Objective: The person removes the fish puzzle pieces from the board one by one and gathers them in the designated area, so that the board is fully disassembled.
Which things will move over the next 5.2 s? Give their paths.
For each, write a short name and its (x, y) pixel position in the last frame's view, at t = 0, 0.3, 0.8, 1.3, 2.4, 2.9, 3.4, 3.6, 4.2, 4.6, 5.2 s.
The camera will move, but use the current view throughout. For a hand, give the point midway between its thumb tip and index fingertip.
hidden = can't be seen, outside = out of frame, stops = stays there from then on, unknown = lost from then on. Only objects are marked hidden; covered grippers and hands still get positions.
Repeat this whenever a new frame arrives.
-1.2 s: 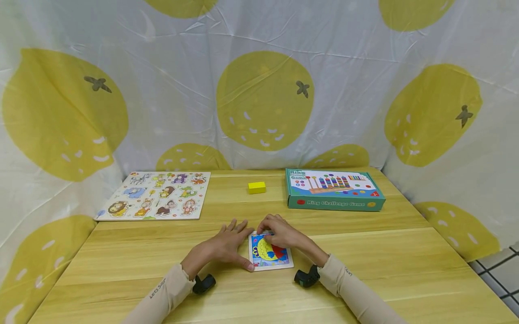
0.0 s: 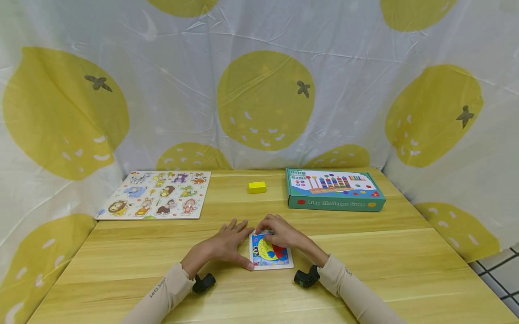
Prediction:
blue and yellow corner puzzle piece: (258, 239) (258, 239) (258, 239) (258, 238) (263, 233) (291, 233) (297, 232) (298, 233) (297, 234) stops
right hand: (255, 238) (256, 237) (256, 236) (255, 234) (260, 228) (287, 228) (293, 229) (293, 229) (292, 230) (293, 229) (269, 229)

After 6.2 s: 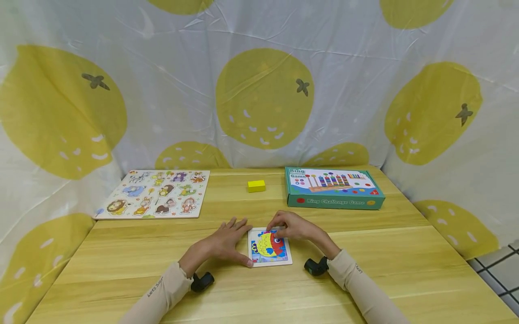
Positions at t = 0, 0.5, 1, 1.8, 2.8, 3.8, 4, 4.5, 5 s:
pink, yellow and red edge puzzle piece: (267, 237) (267, 237) (267, 237) (266, 236) (267, 235) (275, 224) (285, 222) (303, 225) (313, 230)
right hand: (265, 235) (267, 235) (267, 235) (267, 236) (266, 234) (276, 223) (284, 222) (303, 224) (314, 228)

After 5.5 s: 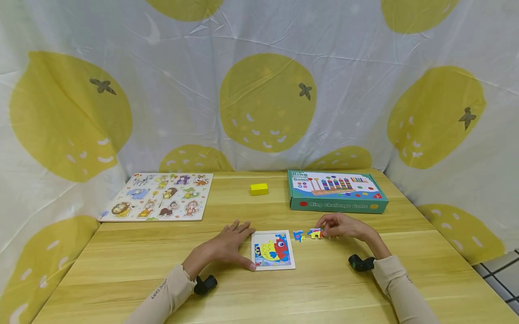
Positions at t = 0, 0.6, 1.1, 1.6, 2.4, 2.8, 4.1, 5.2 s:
right hand: (316, 232) (315, 232) (302, 225) (278, 233) (278, 240) stops

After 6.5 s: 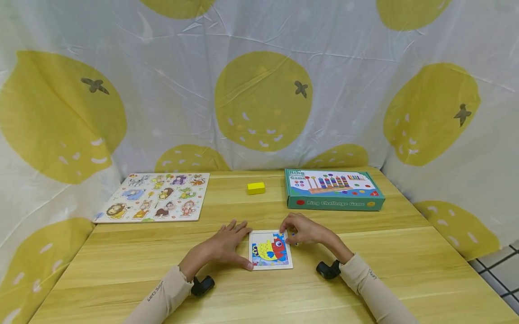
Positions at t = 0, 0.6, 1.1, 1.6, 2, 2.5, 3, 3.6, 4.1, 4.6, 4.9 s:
blue and red corner puzzle piece: (278, 239) (278, 240) (278, 241) (277, 238) (283, 229) (303, 227) (329, 227) (331, 230) stops
right hand: (278, 239) (276, 240) (274, 242) (274, 239) (280, 230) (299, 227) (326, 227) (329, 231) (328, 232) (323, 224) (304, 216)

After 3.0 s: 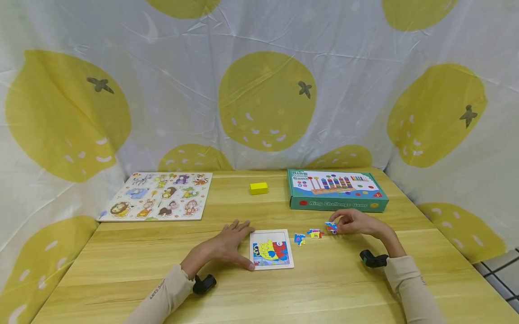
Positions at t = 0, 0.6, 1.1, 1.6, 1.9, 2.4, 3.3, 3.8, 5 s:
right hand: (329, 227) (332, 232) (330, 233) (326, 225) (307, 216) (266, 235) (260, 247) stops

